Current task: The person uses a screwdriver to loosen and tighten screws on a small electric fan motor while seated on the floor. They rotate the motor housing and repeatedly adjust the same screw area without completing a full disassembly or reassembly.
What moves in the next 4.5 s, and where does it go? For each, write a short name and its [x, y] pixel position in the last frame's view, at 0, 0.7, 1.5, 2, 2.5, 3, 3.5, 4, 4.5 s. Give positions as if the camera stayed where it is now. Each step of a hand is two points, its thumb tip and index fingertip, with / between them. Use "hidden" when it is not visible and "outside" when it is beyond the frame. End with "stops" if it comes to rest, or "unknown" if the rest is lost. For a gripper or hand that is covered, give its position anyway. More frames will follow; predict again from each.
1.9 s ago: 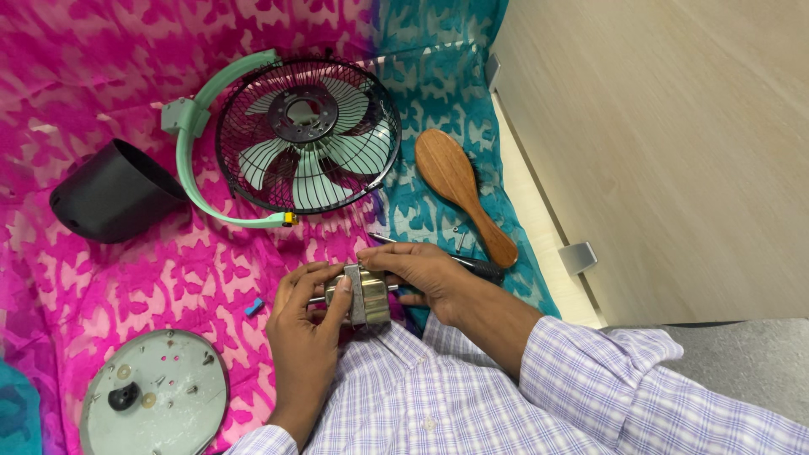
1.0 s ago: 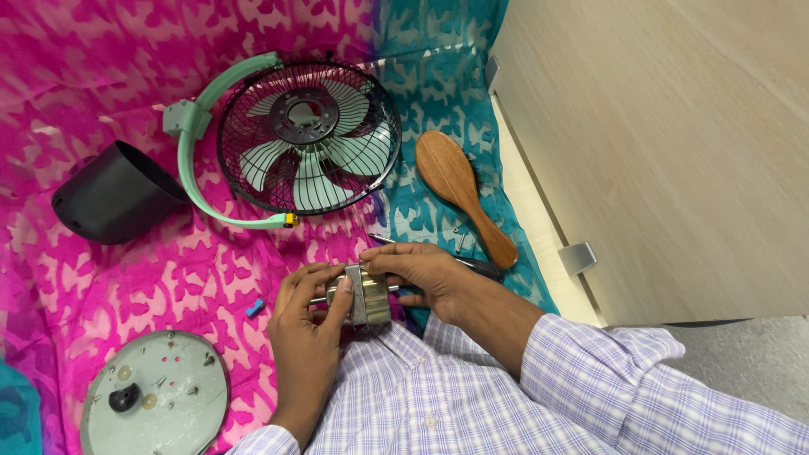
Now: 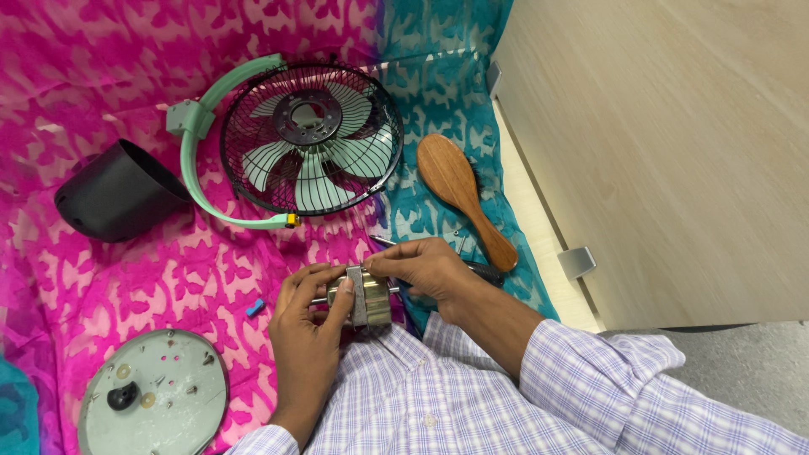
black-handled screwdriver: [477, 269] [477, 269] [477, 269] [477, 269] [477, 269] [477, 269] [477, 269] [477, 269] [435, 244]
left hand: [348, 285]/[344, 269] [347, 284]/[343, 268] [350, 284]/[345, 268] [349, 285]/[346, 269] [349, 285]/[345, 267] [349, 286]/[343, 268] [331, 277]/[332, 271] [329, 276]/[319, 267] [329, 288]/[321, 283]
right hand: [369, 267]/[371, 268] [369, 265]/[369, 257] [370, 265]/[375, 261] [373, 257]/[365, 259] [377, 264]/[379, 264] [369, 278]/[364, 272] [366, 288]/[355, 271] [422, 250]/[422, 228] [441, 256]/[441, 239]

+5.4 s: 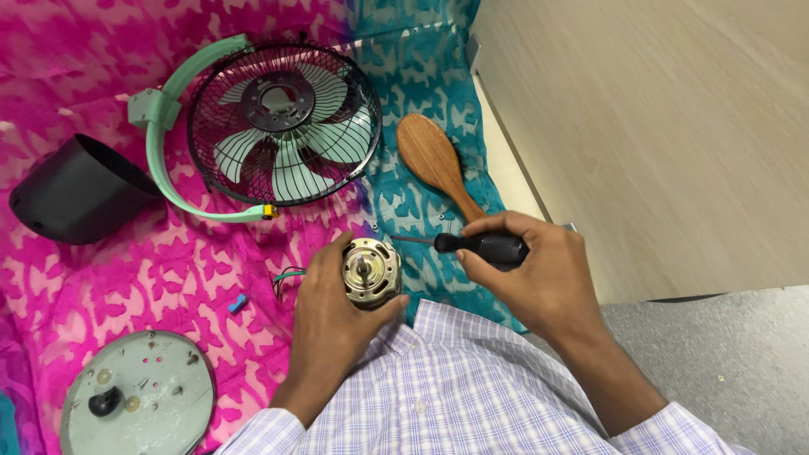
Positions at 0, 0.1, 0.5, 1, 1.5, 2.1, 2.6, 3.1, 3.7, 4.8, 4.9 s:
black-handled screwdriver: [463, 244] [474, 240] [468, 223] [470, 218] [465, 223] [471, 220] [468, 225] [472, 231] [478, 225] [463, 214] [467, 215]
left hand: [403, 299]/[346, 231] [393, 299]/[349, 235] [381, 309]/[346, 233] [379, 309]/[347, 234] [378, 309]/[346, 233] [379, 311]/[347, 234] [381, 310]/[349, 233] [382, 310]/[351, 232] [384, 309]/[352, 232] [399, 305]/[350, 229] [404, 285]/[358, 221]
right hand: [462, 257]/[475, 241] [465, 240]/[482, 217] [462, 216]/[479, 201] [475, 207]/[491, 196] [475, 211]/[490, 201] [486, 203]/[501, 196] [485, 207]/[499, 200] [487, 211]/[500, 206] [503, 201]/[509, 201] [464, 217]/[483, 201] [464, 214]/[484, 199]

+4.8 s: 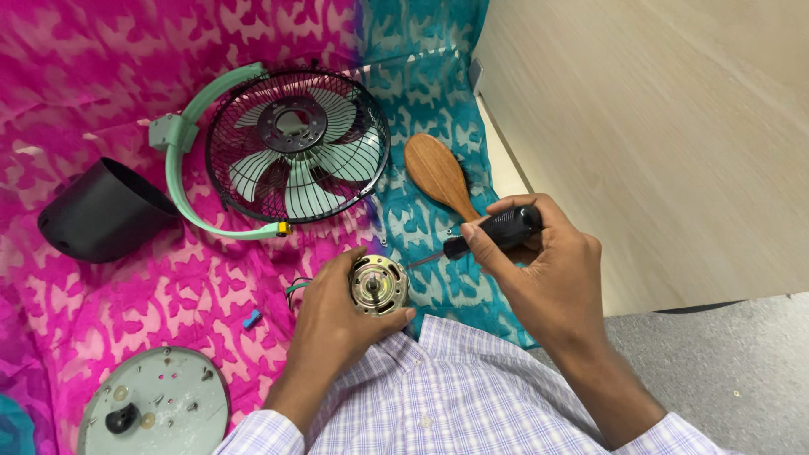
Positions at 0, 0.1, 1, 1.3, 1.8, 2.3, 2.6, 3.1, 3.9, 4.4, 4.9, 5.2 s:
small metal fan motor: [378, 286] [380, 283] [388, 279] [386, 280] [387, 281] [393, 301] [401, 304] [389, 304] [386, 307] [386, 307] [386, 307] [370, 294]
black-handled screwdriver: [477, 238] [481, 236] [470, 232] [463, 235] [452, 233] [405, 218] [415, 226] [431, 222] [473, 202] [520, 186] [494, 217] [477, 213]
long silver screw: hidden hidden hidden hidden hidden hidden hidden hidden [415, 271] [412, 240] [409, 208] [409, 208]
left hand: [407, 317]/[359, 242] [413, 297]/[367, 235] [404, 288]/[382, 253] [402, 293]/[382, 255] [404, 293]/[385, 256] [413, 261]/[409, 250] [422, 272]/[409, 263] [399, 245]/[408, 230] [409, 278]/[400, 235] [409, 235]/[405, 223] [321, 230]/[310, 223] [403, 296]/[338, 270]
right hand: [471, 231]/[490, 215] [472, 228]/[491, 213] [472, 220]/[502, 188] [458, 228]/[486, 196] [441, 231]/[466, 181] [409, 225]/[389, 167] [409, 225]/[393, 171] [436, 214]/[413, 164] [507, 172]/[500, 119] [569, 153]/[575, 116] [530, 189]/[530, 161] [512, 189]/[522, 168]

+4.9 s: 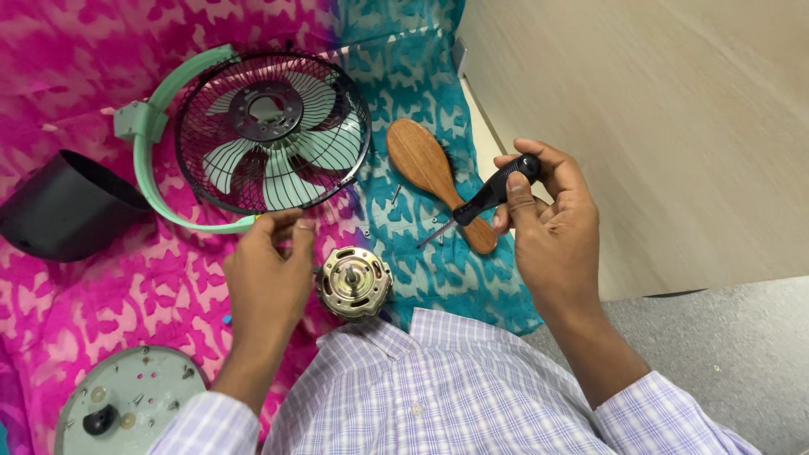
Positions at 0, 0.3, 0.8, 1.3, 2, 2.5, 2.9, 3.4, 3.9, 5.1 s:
small metal fan motor: [354, 283] [352, 280] [352, 276] [355, 272] [356, 269] [357, 271] [356, 273] [358, 274] [356, 273] [368, 271]
black-handled screwdriver: [480, 202] [463, 199] [454, 202] [446, 210] [435, 204] [432, 204] [419, 209] [405, 201] [394, 202] [395, 206]
left hand: [305, 218]/[295, 212] [390, 284]/[324, 259] [364, 311]/[301, 247] [396, 293]/[331, 231] [385, 296]/[340, 227] [382, 296]/[340, 229] [385, 299]/[343, 231] [384, 300]/[343, 230] [382, 299]/[341, 230] [403, 290]/[351, 230]
right hand: [516, 173]/[516, 145] [498, 174]/[508, 153] [492, 180]/[501, 158] [472, 188]/[479, 162] [446, 190]/[451, 153] [439, 189]/[445, 151] [414, 206]/[418, 164] [383, 193]/[424, 166] [390, 206]/[370, 187] [388, 195]/[374, 152]

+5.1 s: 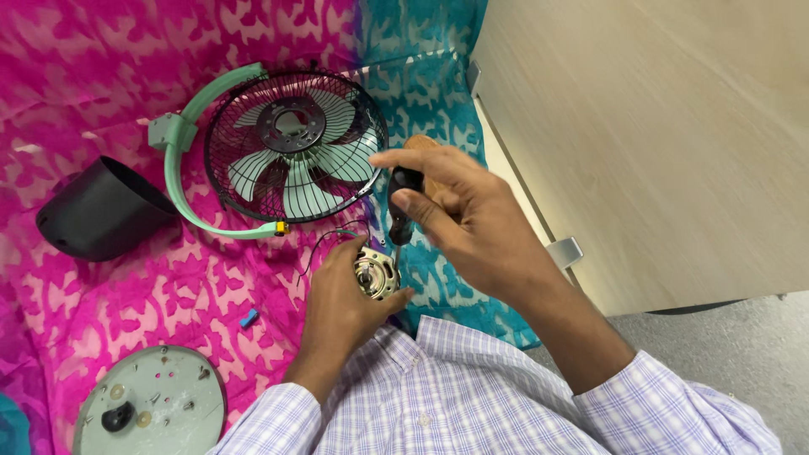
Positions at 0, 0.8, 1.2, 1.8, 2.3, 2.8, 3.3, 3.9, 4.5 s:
black-handled screwdriver: [402, 212] [411, 208] [392, 199] [397, 201] [396, 201] [390, 206] [386, 217] [383, 205] [374, 217]
left hand: [408, 296]/[358, 236] [397, 290]/[364, 231] [407, 289]/[365, 236] [399, 282]/[369, 243] stops
right hand: [396, 202]/[382, 161] [378, 216]/[387, 192] [386, 199]/[385, 158] [380, 217]/[378, 176] [381, 217]/[369, 172] [370, 221]/[354, 177] [361, 234]/[341, 193] [377, 211]/[367, 174] [365, 232]/[357, 202]

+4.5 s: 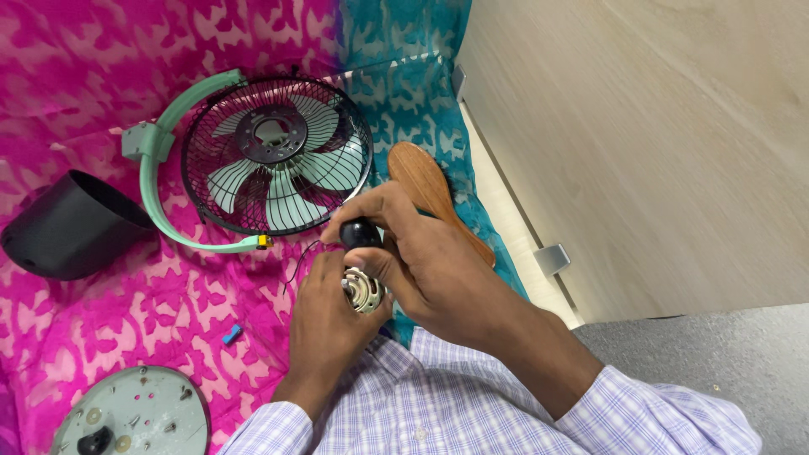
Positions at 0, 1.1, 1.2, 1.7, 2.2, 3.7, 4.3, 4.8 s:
small metal fan motor: [363, 291] [366, 289] [366, 289] [364, 289] [364, 290] [366, 289] [365, 292] [333, 284]
black-handled screwdriver: [360, 238] [374, 236] [380, 232] [378, 227] [376, 232] [374, 245] [433, 225] [460, 261]
left hand: [391, 296]/[353, 261] [390, 302]/[358, 257] [389, 301]/[359, 259] [389, 301]/[357, 258] [391, 300]/[359, 257] [390, 301]/[358, 258] [383, 314]/[350, 258] [365, 290]/[323, 258]
right hand: [351, 254]/[343, 223] [370, 243]/[328, 207] [391, 243]/[341, 207] [373, 241]/[332, 193] [360, 250]/[346, 220] [376, 259]/[341, 229] [450, 205]/[438, 188] [504, 250]/[496, 250]

